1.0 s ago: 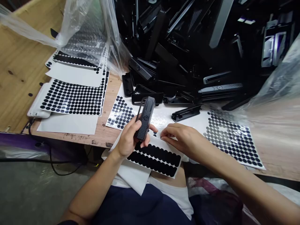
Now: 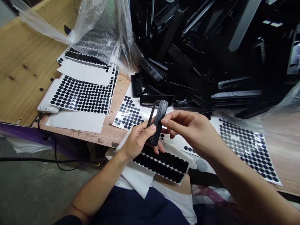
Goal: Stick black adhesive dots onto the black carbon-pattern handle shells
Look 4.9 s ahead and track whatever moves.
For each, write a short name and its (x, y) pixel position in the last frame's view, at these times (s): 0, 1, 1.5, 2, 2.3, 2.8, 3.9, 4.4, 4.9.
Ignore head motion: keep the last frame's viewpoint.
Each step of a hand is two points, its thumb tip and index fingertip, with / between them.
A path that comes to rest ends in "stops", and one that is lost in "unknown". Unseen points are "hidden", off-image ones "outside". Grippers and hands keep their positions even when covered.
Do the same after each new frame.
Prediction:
black carbon-pattern handle shell: (157, 122) (147, 117) (155, 123) (155, 124) (155, 124) (155, 125) (147, 122) (144, 120) (142, 119)
black carbon-pattern handle shell: (184, 122) (184, 122) (184, 122) (184, 122) (184, 122) (184, 122) (185, 123) (153, 130) (153, 128)
black oblong adhesive pad: hidden (165, 133) (164, 113) (163, 113) (163, 113) (163, 115) (146, 110) (143, 108) (141, 109)
left hand: (158, 125)/(166, 120) (142, 116)/(149, 121) (151, 122)/(157, 133) (152, 123)/(156, 135) (152, 123)/(157, 134) (152, 123)/(157, 132) (148, 117)/(153, 119) (153, 123)/(152, 122) (152, 119)/(150, 120)
right hand: (158, 121)/(163, 125) (165, 130)/(167, 132) (169, 107)/(170, 111) (166, 107)/(169, 112) (165, 106)/(169, 111) (168, 109)/(167, 110) (202, 138)/(192, 119) (165, 125)/(164, 125) (163, 133)/(165, 136)

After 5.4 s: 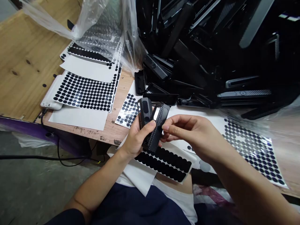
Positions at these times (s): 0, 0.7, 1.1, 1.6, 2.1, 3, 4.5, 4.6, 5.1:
black carbon-pattern handle shell: (145, 116) (145, 116) (136, 109) (143, 114) (147, 116) (147, 116) (142, 116) (139, 113) (141, 113)
black carbon-pattern handle shell: (157, 128) (157, 128) (143, 122) (152, 126) (155, 131) (155, 131) (150, 120) (143, 117) (146, 115)
black carbon-pattern handle shell: (160, 99) (160, 99) (160, 99) (160, 99) (160, 99) (160, 99) (155, 130) (148, 125) (151, 127)
black oblong adhesive pad: hidden hidden hidden (171, 125) (165, 118) (164, 119) hidden hidden hidden
left hand: (157, 120)/(153, 116) (158, 121)/(153, 116) (142, 112)/(149, 120) (148, 115)/(151, 120) (155, 121)/(154, 120) (156, 121)/(156, 119) (159, 125)/(150, 111) (150, 119)/(148, 111) (151, 117)/(149, 110)
right hand: (159, 128)/(163, 130) (162, 124)/(171, 123) (162, 121)/(164, 127) (172, 124)/(173, 127) (170, 115)/(172, 119) (167, 113)/(171, 118) (168, 120)/(168, 115) (166, 129)/(166, 130) (166, 134)/(167, 138)

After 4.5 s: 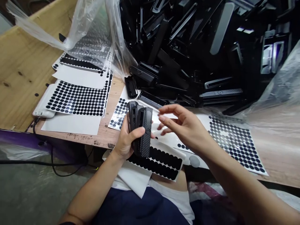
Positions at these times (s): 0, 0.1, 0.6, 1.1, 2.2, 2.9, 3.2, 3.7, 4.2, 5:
black carbon-pattern handle shell: (132, 119) (129, 117) (131, 116) (130, 116) (130, 117) (120, 111) (132, 117) stops
black carbon-pattern handle shell: (139, 122) (133, 120) (136, 118) (135, 117) (137, 118) (139, 117) stops
black carbon-pattern handle shell: (145, 132) (139, 127) (142, 129) (142, 129) (145, 131) (127, 122) (143, 132) stops
black oblong adhesive pad: hidden hidden hidden hidden hidden hidden (160, 124) (149, 121) stops
left hand: (146, 126)/(140, 114) (138, 121)/(138, 114) (139, 119)/(139, 113) (138, 119)/(139, 114) (143, 123)/(137, 114) (121, 112)/(132, 115) (139, 122)/(139, 117) (141, 124)/(140, 118) (141, 124)/(140, 118) (142, 124)/(140, 115)
right hand: (155, 121)/(156, 116) (156, 130)/(156, 131) (157, 135)/(158, 138) (156, 136)/(159, 138) (140, 131)/(150, 132) (141, 136)/(139, 139) (159, 119)/(160, 122) (151, 114)/(154, 118) (148, 116)/(152, 121) (147, 117)/(153, 96)

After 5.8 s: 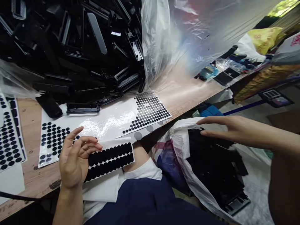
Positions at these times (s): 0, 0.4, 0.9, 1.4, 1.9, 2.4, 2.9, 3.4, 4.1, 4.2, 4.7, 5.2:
black carbon-pattern handle shell: (83, 108) (83, 114) (90, 149) (87, 148) (64, 142) (54, 141) (70, 147) (64, 145) (69, 144) stops
black carbon-pattern handle shell: (49, 106) (49, 106) (49, 106) (44, 113) (84, 147) (74, 144) (89, 147) (82, 144) (85, 143) stops
left hand: (81, 139)/(82, 128) (66, 144)/(73, 139) (28, 157)/(73, 131) (79, 147)/(91, 144) (57, 145)/(68, 135) (63, 149)/(77, 139) (82, 149)/(82, 137) (67, 141)/(75, 135) (67, 143)/(77, 136) (67, 143)/(77, 135) (67, 143)/(76, 135) (66, 144)/(75, 137)

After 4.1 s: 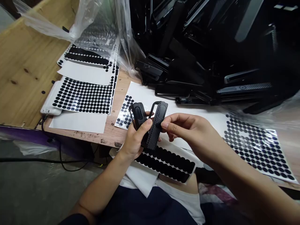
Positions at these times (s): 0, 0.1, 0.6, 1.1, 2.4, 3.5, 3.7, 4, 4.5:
black carbon-pattern handle shell: (139, 117) (138, 117) (138, 117) (138, 118) (122, 112) (133, 116) stops
black carbon-pattern handle shell: (155, 125) (155, 125) (155, 126) (155, 126) (138, 117) (149, 130) stops
left hand: (153, 118)/(151, 114) (152, 118)/(151, 114) (153, 118)/(151, 114) (152, 118)/(149, 114) (131, 109)/(142, 109) (144, 121)/(150, 107) (144, 121)/(151, 107) (144, 122)/(151, 110) (144, 123)/(151, 111)
right hand: (157, 127)/(163, 129) (156, 127)/(163, 129) (155, 123)/(161, 128) (156, 124)/(162, 124) (148, 138)/(145, 140) (158, 113)/(162, 117) stops

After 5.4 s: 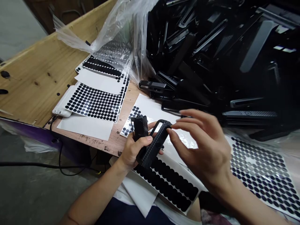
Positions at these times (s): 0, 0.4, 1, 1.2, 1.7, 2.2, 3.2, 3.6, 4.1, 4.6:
black carbon-pattern handle shell: (140, 128) (139, 128) (158, 111) (178, 119) (142, 129) (150, 133) (151, 135) (148, 134) (137, 130) (155, 144)
black carbon-pattern handle shell: (154, 144) (154, 143) (160, 146) (150, 134) (135, 119) (142, 122) (142, 122) (140, 122) (130, 120) (152, 126)
black oblong adhesive pad: (164, 133) (164, 132) (172, 134) (155, 122) hidden hidden hidden hidden hidden hidden
black oblong adhesive pad: hidden hidden hidden hidden hidden hidden hidden hidden (152, 146) (164, 133)
left hand: (154, 135)/(158, 123) (153, 136)/(157, 122) (162, 142)/(163, 130) (149, 125)/(157, 127) (138, 123)/(146, 121) (146, 127)/(149, 120) (148, 129)/(148, 117) (144, 128)/(149, 122) (133, 124)/(143, 124) (151, 136)/(157, 123)
right hand: (169, 130)/(171, 126) (156, 134)/(156, 125) (164, 103)/(169, 103) (184, 93)/(178, 104) (156, 136)/(155, 138) (158, 130)/(162, 135) (149, 134)/(157, 140) (158, 123)/(164, 124) (160, 144)/(158, 147) (168, 128)/(171, 134)

